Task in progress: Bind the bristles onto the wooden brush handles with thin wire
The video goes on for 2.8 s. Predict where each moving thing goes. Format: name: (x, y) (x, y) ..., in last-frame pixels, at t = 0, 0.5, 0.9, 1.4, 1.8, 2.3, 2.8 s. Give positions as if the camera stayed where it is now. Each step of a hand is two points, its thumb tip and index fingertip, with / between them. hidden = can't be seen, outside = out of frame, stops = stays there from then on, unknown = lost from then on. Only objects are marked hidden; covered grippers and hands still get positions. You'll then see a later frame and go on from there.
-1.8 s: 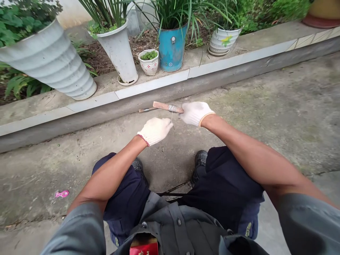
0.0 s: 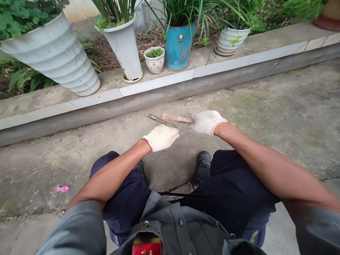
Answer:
large wooden handle wrapped with wire: hidden (194, 139) (195, 136) (197, 132) (195, 143) (194, 154) (189, 121)
small wooden stick wound with wire: (157, 119) (162, 119) (166, 118) (175, 114) (161, 111) stops
thin pale wire: (180, 126) (181, 127) (181, 128) (180, 132) (178, 135) (177, 148) (178, 131)
left hand: (178, 135)/(172, 139) (170, 123)/(169, 126) (178, 137)/(172, 140) (173, 134)/(170, 136) (174, 141)/(168, 143) (170, 142)/(167, 144) (175, 145)/(168, 149)

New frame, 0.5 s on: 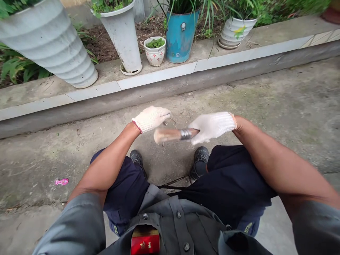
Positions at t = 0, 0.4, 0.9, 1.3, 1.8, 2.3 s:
large wooden handle wrapped with wire: (193, 133) (195, 130) (196, 127) (195, 138) (193, 149) (189, 116)
small wooden stick wound with wire: (161, 113) (165, 112) (174, 108) (160, 105) stops
thin pale wire: (180, 122) (181, 123) (179, 127) (178, 130) (176, 143) (177, 126)
left hand: (169, 117)/(169, 120) (177, 132)/(171, 135) (172, 128)/(169, 130) (173, 135)/(167, 138) (169, 136)/(166, 139) (174, 140)/(167, 144)

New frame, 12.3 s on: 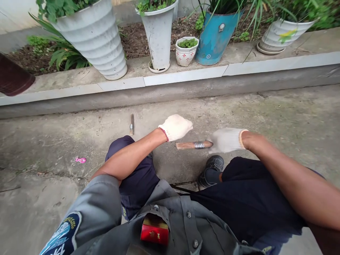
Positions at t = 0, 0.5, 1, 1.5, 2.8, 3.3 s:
large wooden handle wrapped with wire: (210, 131) (210, 123) (215, 123) (210, 137) (200, 86) hidden
thin pale wire: (193, 135) (193, 130) (194, 125) hidden hidden hidden

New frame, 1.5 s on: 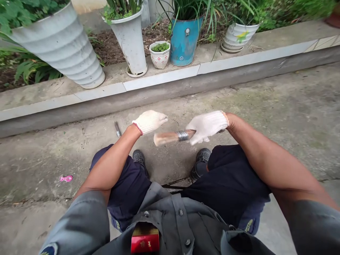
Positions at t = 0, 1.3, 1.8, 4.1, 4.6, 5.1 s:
large wooden handle wrapped with wire: (190, 135) (175, 88) hidden hidden (186, 111) (179, 138)
left hand: (167, 120)/(163, 124) (160, 101)/(158, 107) (154, 112)/(153, 118) (125, 103)/(123, 100) (157, 103)/(172, 111) (162, 132)/(162, 135)
right hand: (190, 146)/(194, 143) (169, 98)/(175, 101) unknown

